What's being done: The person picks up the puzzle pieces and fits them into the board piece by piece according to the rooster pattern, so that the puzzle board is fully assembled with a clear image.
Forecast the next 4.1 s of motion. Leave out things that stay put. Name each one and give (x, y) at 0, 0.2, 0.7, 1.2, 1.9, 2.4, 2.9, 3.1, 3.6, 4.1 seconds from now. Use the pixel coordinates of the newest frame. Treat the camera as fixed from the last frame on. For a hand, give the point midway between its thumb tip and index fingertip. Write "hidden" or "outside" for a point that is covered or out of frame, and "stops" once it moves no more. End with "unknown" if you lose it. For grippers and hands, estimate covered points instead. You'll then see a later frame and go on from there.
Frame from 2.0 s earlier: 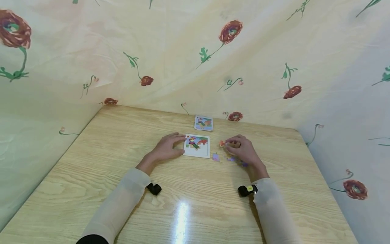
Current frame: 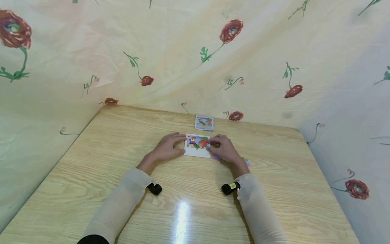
purple corner puzzle piece: (216, 157) (216, 157) (216, 157) (216, 157) (216, 157) (217, 155) (217, 155) (217, 155) (216, 155) (205, 152)
right hand: (212, 146) (213, 146) (212, 144) (211, 145) (224, 152) (227, 157) (226, 158) (226, 158) (226, 157) (215, 153)

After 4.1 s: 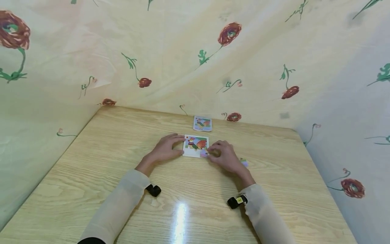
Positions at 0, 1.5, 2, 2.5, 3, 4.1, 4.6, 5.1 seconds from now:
purple corner puzzle piece: (204, 153) (189, 150) stops
right hand: (213, 155) (198, 152) (196, 151) (195, 151) (199, 148) (241, 157) stops

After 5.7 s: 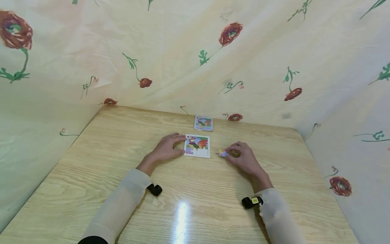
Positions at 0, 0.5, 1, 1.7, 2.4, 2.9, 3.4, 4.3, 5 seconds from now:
yellow and purple puzzle piece: (222, 154) (210, 152) (202, 151) (197, 151) stops
right hand: (231, 154) (219, 153) (210, 152) (206, 152) (204, 152) (203, 152) (202, 152) (237, 155) (253, 161)

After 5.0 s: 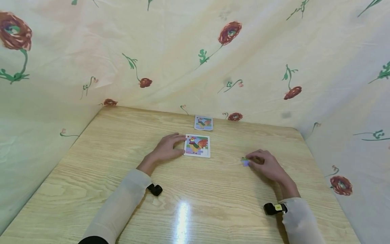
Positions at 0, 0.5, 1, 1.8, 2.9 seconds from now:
green and purple puzzle piece: (246, 161) (245, 162) (245, 163) (233, 158) (204, 152)
right hand: (253, 160) (253, 161) (253, 163) (241, 159) (213, 155)

